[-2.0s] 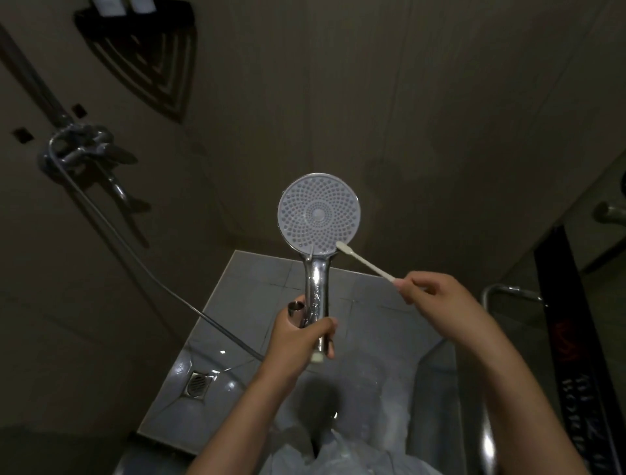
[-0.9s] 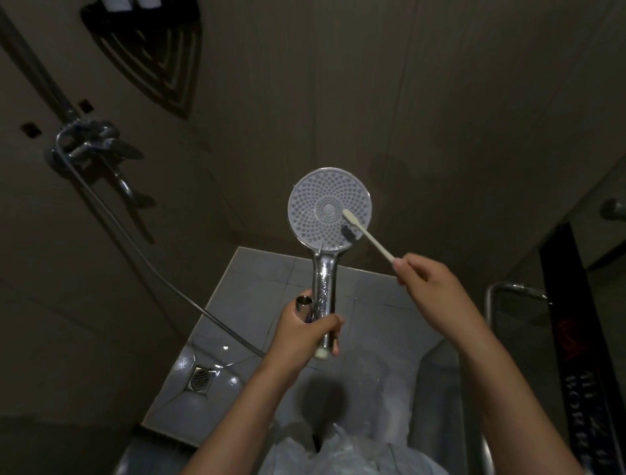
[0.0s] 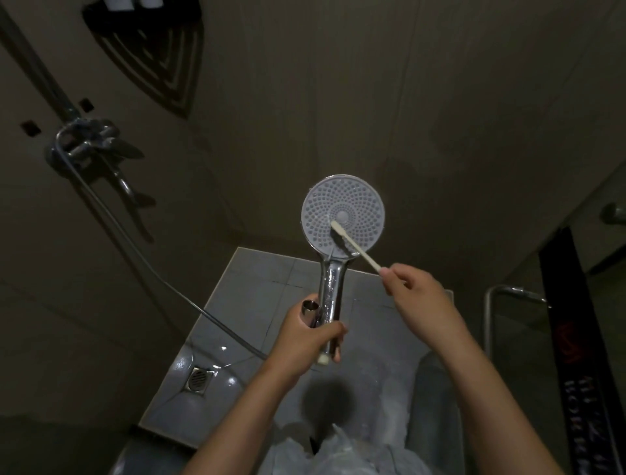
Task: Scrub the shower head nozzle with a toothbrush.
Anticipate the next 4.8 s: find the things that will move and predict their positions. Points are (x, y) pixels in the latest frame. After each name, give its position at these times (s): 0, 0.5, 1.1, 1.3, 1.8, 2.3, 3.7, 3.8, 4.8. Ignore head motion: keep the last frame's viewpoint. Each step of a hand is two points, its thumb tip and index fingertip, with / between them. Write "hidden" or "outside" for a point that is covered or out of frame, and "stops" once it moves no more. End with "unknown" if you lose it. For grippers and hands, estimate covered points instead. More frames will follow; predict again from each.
chrome handheld shower head: (338, 238) (341, 241) (347, 241) (346, 242) (346, 237) (348, 243) (354, 244) stops
white toothbrush: (359, 250) (342, 268) (353, 250) (340, 261) (367, 232) (335, 256) (357, 234) (346, 241) (340, 235)
left hand: (343, 325)/(332, 317) (346, 325)/(335, 314) (349, 327)/(341, 315) (349, 328)/(340, 314) (349, 324)/(340, 313) (349, 331)/(341, 319) (353, 334)/(342, 321) stops
right hand: (381, 266)/(391, 293) (363, 282)/(372, 309) (373, 268)/(376, 293) (360, 275)/(362, 294) (386, 253)/(391, 283) (352, 274)/(360, 299) (372, 254)/(375, 281) (362, 260)/(368, 288) (360, 251)/(368, 279)

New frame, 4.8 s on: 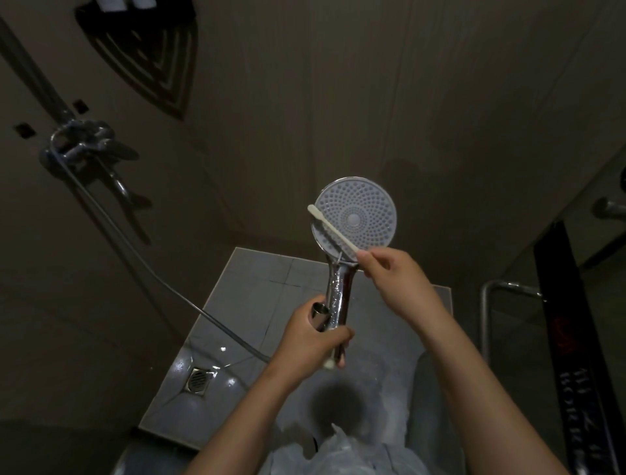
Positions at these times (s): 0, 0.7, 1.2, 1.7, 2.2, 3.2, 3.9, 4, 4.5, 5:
chrome handheld shower head: (349, 241) (345, 242) (341, 241) (343, 239) (340, 234) (335, 237) (349, 240) (349, 241) (346, 234) (353, 227)
white toothbrush: (336, 232) (408, 202) (355, 243) (369, 234) (382, 223) (369, 251) (383, 191) (364, 202) (371, 212) (419, 203)
left hand: (351, 331)/(338, 320) (348, 328)/(338, 321) (345, 328)/(331, 318) (346, 326)/(334, 316) (342, 322)/(332, 312) (339, 323)/(327, 314) (346, 329)/(333, 319) (345, 331)/(332, 322) (344, 322)/(335, 312) (350, 316)/(341, 306)
right hand: (356, 248)/(364, 276) (422, 226)/(428, 258) (377, 259)/(390, 287) (388, 255)/(399, 282) (400, 244)/(410, 274) (390, 266)/(403, 294) (405, 214)/(396, 234) (384, 224)/(380, 245) (397, 230)/(398, 250) (435, 236)/(421, 250)

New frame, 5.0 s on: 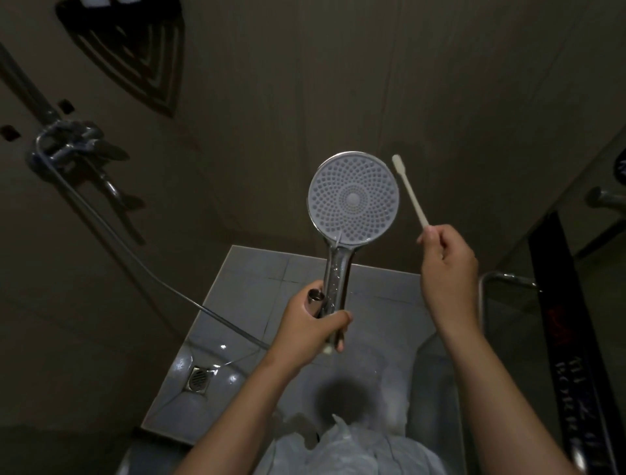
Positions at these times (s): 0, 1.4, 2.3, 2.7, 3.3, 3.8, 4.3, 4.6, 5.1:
chrome handheld shower head: (347, 223) (341, 214) (330, 221) (335, 224) (313, 224) (314, 222) (307, 211) (294, 216) (310, 220)
white toothbrush: (413, 197) (419, 197) (367, 241) (408, 207) (371, 242) (345, 257) (372, 242) (352, 268) (338, 292)
left hand: (347, 313)/(337, 303) (342, 305)/(332, 297) (335, 309)/(325, 297) (340, 311)/(330, 301) (327, 307)/(317, 303) (328, 304)/(319, 299) (321, 265)/(323, 272) (319, 255)/(323, 262) (325, 260)/(325, 274)
right hand: (429, 230)/(416, 244) (437, 228)/(427, 243) (394, 253)/(395, 271) (432, 229)/(424, 243) (394, 262)/(394, 281) (371, 272)/(372, 291) (398, 260)/(388, 274) (383, 271)/(387, 291) (368, 290)/(370, 302)

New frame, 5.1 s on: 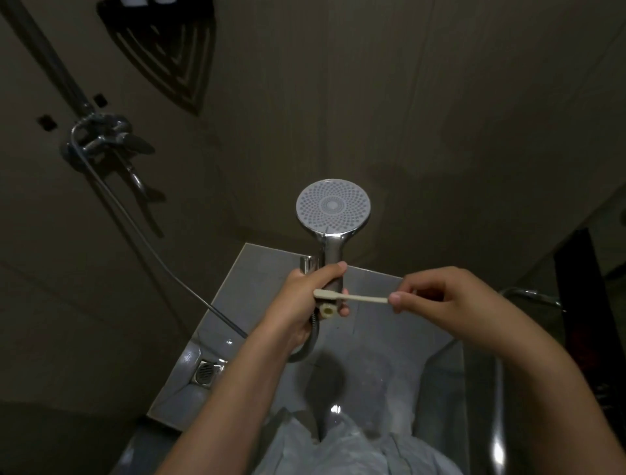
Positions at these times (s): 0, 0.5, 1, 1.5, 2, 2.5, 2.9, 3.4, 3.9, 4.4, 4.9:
chrome handheld shower head: (333, 223) (329, 218) (299, 216) (268, 237) (266, 264) (290, 230) (305, 240) (302, 245) (302, 246) (302, 245) (309, 203)
white toothbrush: (358, 298) (338, 294) (347, 284) (360, 270) (336, 276) (347, 291) (350, 294) (344, 277) (343, 282) (372, 251) (359, 252)
flexible metal shower hose: (186, 287) (185, 282) (185, 283) (176, 286) (176, 290) (171, 288) (168, 292) (174, 288) (177, 288) (178, 283) (176, 280)
left hand: (345, 265)/(343, 279) (339, 256)/(344, 267) (313, 233)/(331, 245) (289, 220)/(305, 233) (302, 233)/(318, 241) (319, 244)/(310, 256) (329, 253)/(322, 265) (328, 256)/(316, 270) (331, 257)/(323, 274) (332, 262)/(326, 274) (344, 260)/(342, 272)
right hand: (390, 298)/(390, 310) (368, 300)/(375, 316) (374, 290)/(381, 314) (393, 282)/(389, 289) (374, 286)/(376, 284) (383, 288)/(388, 282) (391, 285)/(394, 283) (388, 282)/(387, 290) (384, 286)/(386, 295) (409, 260)/(414, 278) (378, 274)/(380, 295)

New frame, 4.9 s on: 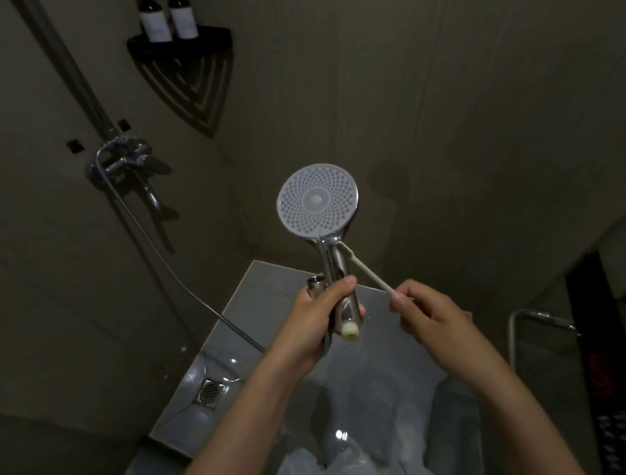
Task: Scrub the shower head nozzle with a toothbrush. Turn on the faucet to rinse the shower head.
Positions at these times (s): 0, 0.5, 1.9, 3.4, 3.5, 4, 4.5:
chrome handheld shower head: (322, 224) (324, 228) (197, 214) (198, 204) (196, 206) (190, 206) (191, 209)
white toothbrush: (370, 272) (387, 273) (223, 239) (214, 211) (212, 212) (205, 212) (206, 215)
flexible metal shower hose: (195, 297) (209, 300) (139, 262) (176, 227) stops
left hand: (355, 280)/(353, 291) (363, 287)/(357, 293) (220, 254)/(229, 251) (157, 178)/(167, 192) (151, 169)/(158, 182) (143, 160)/(156, 172) (142, 160)/(157, 175)
right hand: (389, 294)/(391, 315) (374, 302)/(376, 322) (210, 255)/(205, 259) (209, 222)/(211, 224) (207, 222)/(210, 225) (198, 222)/(202, 225) (200, 224)/(204, 229)

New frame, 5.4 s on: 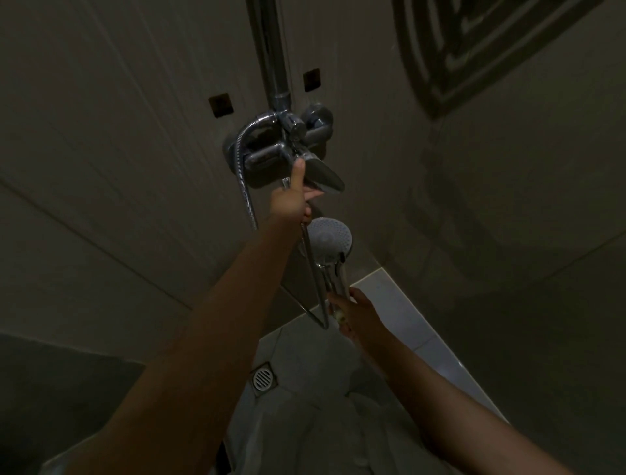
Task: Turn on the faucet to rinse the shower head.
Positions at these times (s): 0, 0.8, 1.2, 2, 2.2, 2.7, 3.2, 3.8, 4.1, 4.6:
chrome handheld shower head: (329, 255) (322, 256) (308, 258) (320, 269) (321, 267) (308, 267) (304, 273) (300, 264) (294, 263) (298, 270)
white toothbrush: (344, 276) (340, 275) (328, 277) (338, 293) (333, 282) (323, 248) (318, 250) (328, 247) (320, 273) (351, 264)
flexible metal shower hose: (298, 304) (266, 265) (259, 285) (265, 279) (261, 279) (263, 279) (265, 270) stops
left hand: (299, 162)/(314, 186) (310, 285)/(309, 294) (320, 282)/(323, 299) (337, 301)/(343, 308) (330, 301)/(335, 306) (313, 301)/(316, 305) (307, 306)/(310, 309) (304, 296)/(308, 298) (302, 293)/(306, 297) (299, 305)/(303, 307)
right hand: (326, 291)/(329, 292) (329, 290)/(326, 293) (321, 285)/(319, 296) (333, 305)/(331, 309) (341, 299)/(333, 300) (339, 260)/(329, 258) (338, 264)/(329, 264) (349, 263)/(341, 259) (340, 291)/(333, 283) (364, 287)/(358, 285)

